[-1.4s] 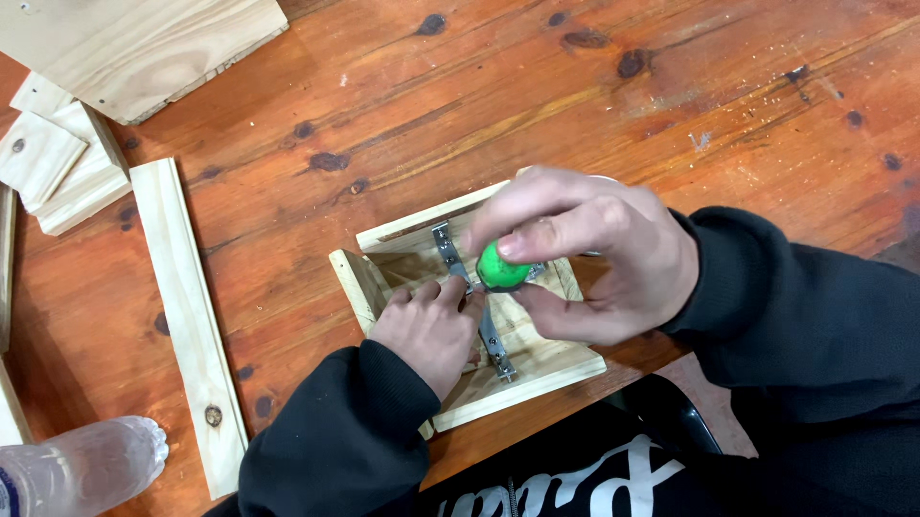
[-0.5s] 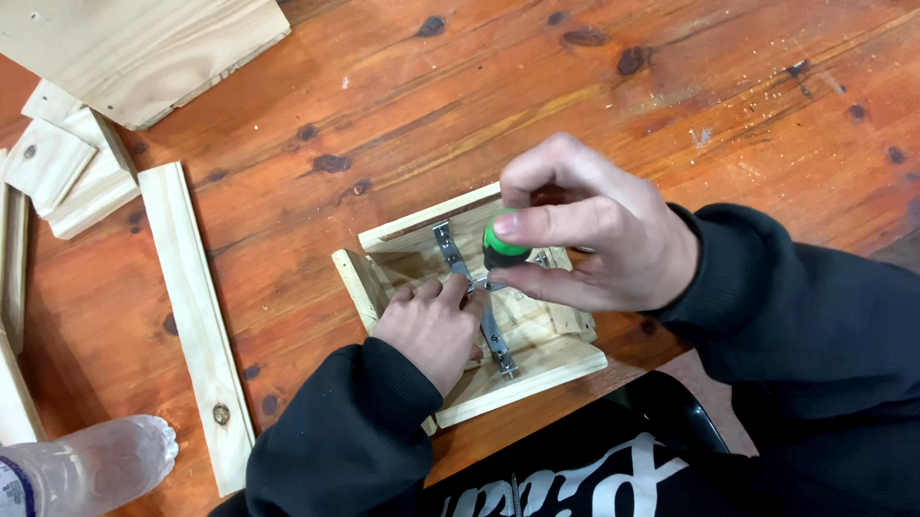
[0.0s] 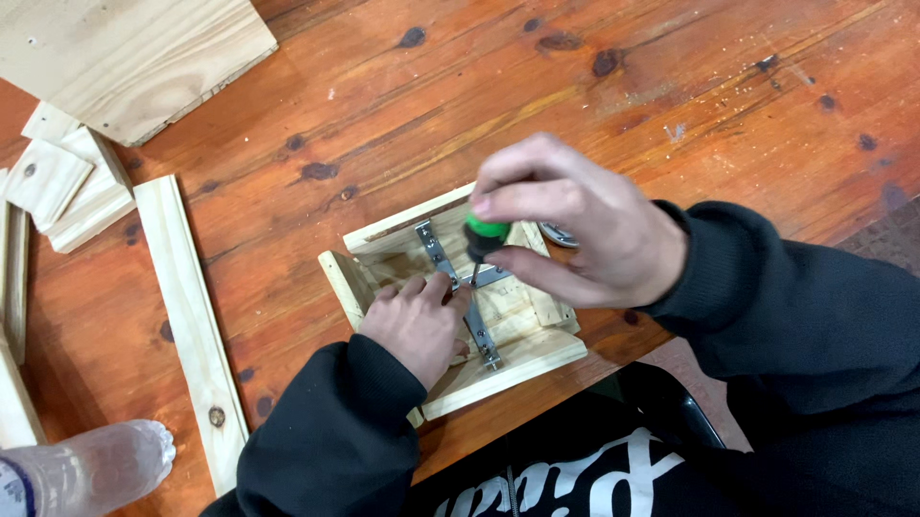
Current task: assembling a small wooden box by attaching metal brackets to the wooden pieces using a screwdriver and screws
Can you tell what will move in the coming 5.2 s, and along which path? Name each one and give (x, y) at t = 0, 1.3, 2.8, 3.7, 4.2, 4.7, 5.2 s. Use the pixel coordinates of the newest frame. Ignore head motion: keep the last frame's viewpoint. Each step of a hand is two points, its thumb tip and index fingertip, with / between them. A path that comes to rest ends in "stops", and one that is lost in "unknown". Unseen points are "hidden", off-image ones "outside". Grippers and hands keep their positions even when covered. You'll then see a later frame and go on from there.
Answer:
green and black screwdriver: (483, 238) (587, 279) (584, 285) (526, 198) (489, 197) (463, 206) (460, 211)
left hand: (463, 350)/(463, 286) (445, 420)/(346, 344) (431, 424)/(321, 318) (511, 364)/(461, 284) stops
right hand: (490, 251)/(491, 214) (594, 310)/(610, 295) (588, 308)/(602, 273) (544, 207)/(556, 141) (501, 202)/(492, 153) (486, 204)/(455, 157) (469, 219)/(443, 177)

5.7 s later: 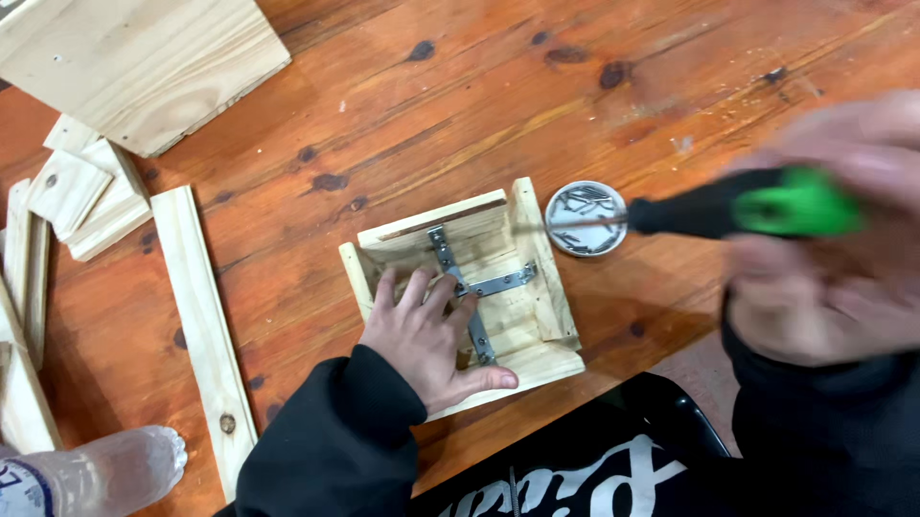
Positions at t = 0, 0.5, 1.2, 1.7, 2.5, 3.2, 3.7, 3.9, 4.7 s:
green and black screwdriver: (712, 210) (632, 302) (588, 284) (573, 272) (569, 313) (569, 313) (569, 313) (569, 313) hidden
small wooden box with metal brackets: (461, 297) (475, 304) (463, 297) (449, 276) stops
left hand: (513, 386)/(470, 296) (530, 478)/(492, 336) (442, 412)/(384, 352) (431, 386)/(372, 324) (433, 397)/(370, 315) (433, 392)/(368, 313) (446, 378)/(377, 311) (449, 377)/(393, 324) (453, 374)/(397, 326)
right hand: (708, 260)/(777, 200) (660, 366)/(666, 354) (580, 361)/(595, 326) (564, 316)/(570, 310) (542, 352)/(529, 276) (536, 335)/(516, 281) (532, 333)/(526, 292) (526, 336)/(528, 296) (519, 336)/(513, 289)

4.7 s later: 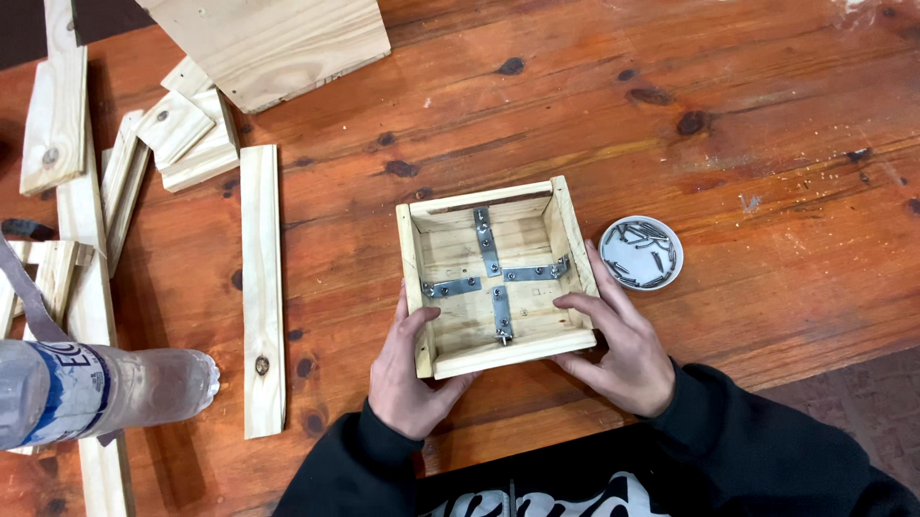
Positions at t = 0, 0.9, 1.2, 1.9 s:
left hand: (478, 370)/(438, 313) (450, 366)/(372, 328) (454, 365)/(372, 320) (469, 359)/(385, 283)
right hand: (551, 349)/(556, 303) (554, 361)/(571, 324) (548, 359)/(564, 317) (540, 343)/(545, 283)

